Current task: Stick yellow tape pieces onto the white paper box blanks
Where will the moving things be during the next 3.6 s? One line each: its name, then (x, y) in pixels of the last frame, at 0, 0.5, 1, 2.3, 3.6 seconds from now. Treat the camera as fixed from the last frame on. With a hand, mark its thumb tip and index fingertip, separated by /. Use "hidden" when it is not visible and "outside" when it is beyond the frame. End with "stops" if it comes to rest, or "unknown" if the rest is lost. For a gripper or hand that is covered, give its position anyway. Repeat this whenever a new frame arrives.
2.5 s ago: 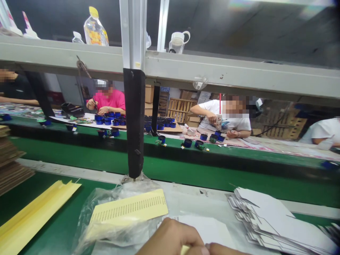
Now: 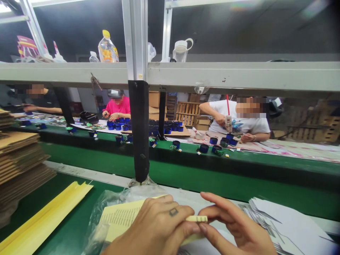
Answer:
yellow tape sticker sheet: (193, 224) (196, 226) (197, 230) (187, 235) (128, 242)
left hand: (197, 223)/(196, 224) (187, 216)/(191, 224) (190, 220)/(192, 226) (180, 216)/(186, 232) (171, 229)/(184, 233)

